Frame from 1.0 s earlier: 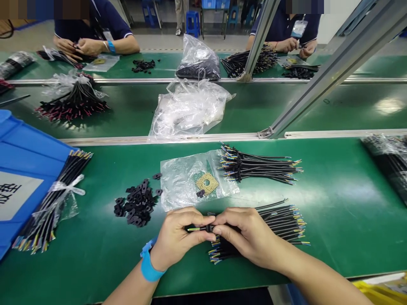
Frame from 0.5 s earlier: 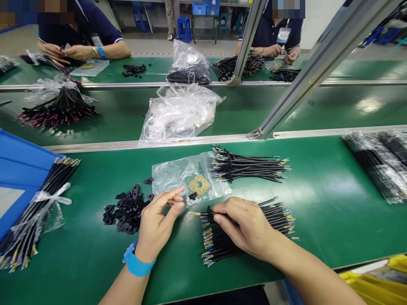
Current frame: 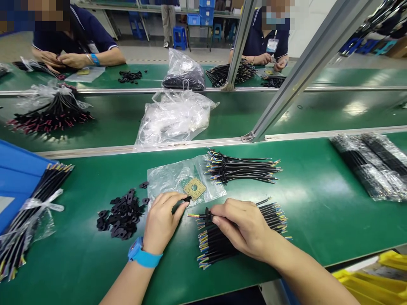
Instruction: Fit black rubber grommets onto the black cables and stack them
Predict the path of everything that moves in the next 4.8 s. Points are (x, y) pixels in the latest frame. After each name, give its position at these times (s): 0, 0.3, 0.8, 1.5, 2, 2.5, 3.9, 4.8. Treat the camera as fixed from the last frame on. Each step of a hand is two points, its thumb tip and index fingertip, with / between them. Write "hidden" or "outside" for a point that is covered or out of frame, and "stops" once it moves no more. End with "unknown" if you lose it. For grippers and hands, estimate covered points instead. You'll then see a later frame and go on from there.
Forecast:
black cable with coloured wire ends: (234, 216) (246, 171) (251, 182) stops
black rubber grommet: (208, 216) (225, 170) (226, 176) (228, 185) stops
black rubber grommet: (187, 199) (182, 202) (176, 202) (175, 198) (174, 199) (174, 198) (189, 214) (196, 226)
black cable with coloured wire ends: hidden hidden hidden hidden (233, 197) (232, 202) (226, 209) (221, 221)
left hand: (187, 202)/(187, 197) (183, 206)/(181, 206) (180, 204)/(176, 197) (179, 203)/(172, 196) (177, 204)/(172, 197) (178, 202)/(170, 197) (193, 219)/(187, 211) (198, 227)/(197, 223)
right hand: (216, 216)/(212, 214) (235, 172)/(225, 167) (228, 192)/(227, 189) (226, 211)/(225, 207) (216, 198)/(211, 197) (216, 200)/(213, 202) (212, 217)/(201, 212) (200, 227)/(198, 229)

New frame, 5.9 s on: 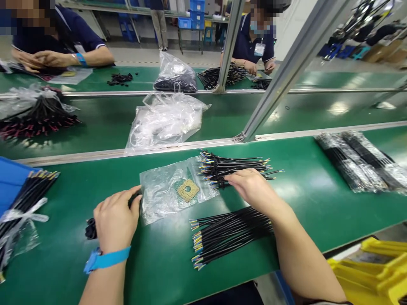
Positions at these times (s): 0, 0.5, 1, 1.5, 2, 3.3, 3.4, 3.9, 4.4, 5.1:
black rubber grommet: (221, 181) (222, 186) (222, 198) (222, 198) (222, 198) (222, 198) (222, 198) (222, 198) hidden hidden
black cable with coloured wire ends: (247, 176) (245, 180) (242, 185) stops
black rubber grommet: (141, 191) (171, 205) (164, 201) (153, 197) (158, 197) (181, 215) (181, 217) (188, 230) (210, 202) hidden
black cable with coloured wire ends: hidden hidden hidden (232, 217) (231, 200) (217, 216) (218, 218) (216, 229) (235, 196) hidden
left hand: (140, 193)/(141, 186) (171, 209)/(173, 207) (164, 202)/(163, 196) (157, 197)/(152, 189) (160, 198)/(157, 190) (186, 219)/(182, 211) (187, 223)/(182, 215) (194, 237)/(190, 227) (157, 207)/(157, 191) (144, 200)/(140, 203)
right hand: (231, 181)/(224, 179) (221, 198)/(222, 196) (217, 231)/(215, 227) (212, 223)/(212, 221) (207, 198)/(206, 200) (203, 221)/(192, 215) (199, 221)/(193, 217) (193, 228)/(192, 234) (213, 203)/(211, 202) (211, 219)/(213, 221)

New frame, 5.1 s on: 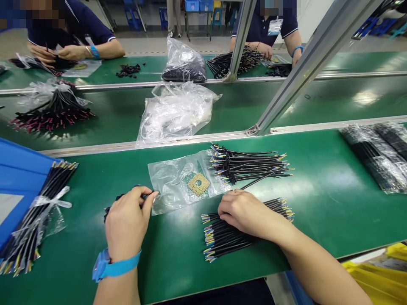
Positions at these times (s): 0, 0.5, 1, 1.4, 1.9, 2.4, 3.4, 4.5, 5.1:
black rubber grommet: (145, 197) (138, 193) (157, 189) (172, 192) (178, 194) (184, 198) (199, 216) (231, 178) hidden
black cable with coloured wire ends: hidden (237, 204) (238, 200) (239, 201) (238, 207) (232, 215) (231, 216) (257, 176) (258, 182)
left hand: (156, 192)/(151, 195) (144, 195)/(138, 183) (160, 195)/(153, 188) (174, 197)/(167, 191) (181, 196)/(175, 192) (188, 201)/(182, 196) (199, 219)/(195, 219) (150, 202)/(144, 200) (178, 201)/(182, 197)
right hand: (222, 214)/(224, 215) (214, 204)/(213, 203) (213, 196)/(210, 195) (214, 194)/(209, 192) (210, 200)/(204, 198) (208, 211)/(201, 208) (203, 216)/(203, 217) (235, 180)/(233, 178) (221, 211)/(221, 210)

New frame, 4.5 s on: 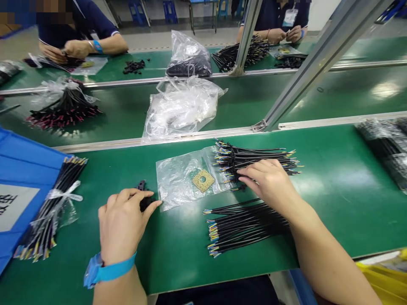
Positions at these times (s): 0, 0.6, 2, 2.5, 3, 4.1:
black rubber grommet: hidden (184, 195) (183, 192) (188, 198) (202, 213) (223, 198)
black cable with coloured wire ends: hidden (243, 207) (235, 198) (232, 204) (233, 215) (249, 195)
left hand: (154, 198)/(149, 195) (183, 197)/(186, 193) (182, 194)/(185, 187) (189, 199)/(189, 192) (206, 219)/(203, 208) (207, 234)/(200, 193)
right hand: (240, 177)/(238, 175) (225, 208)/(226, 207) (221, 198)/(209, 191) (220, 207)/(207, 199) (210, 216)/(208, 212) (228, 201)/(225, 199)

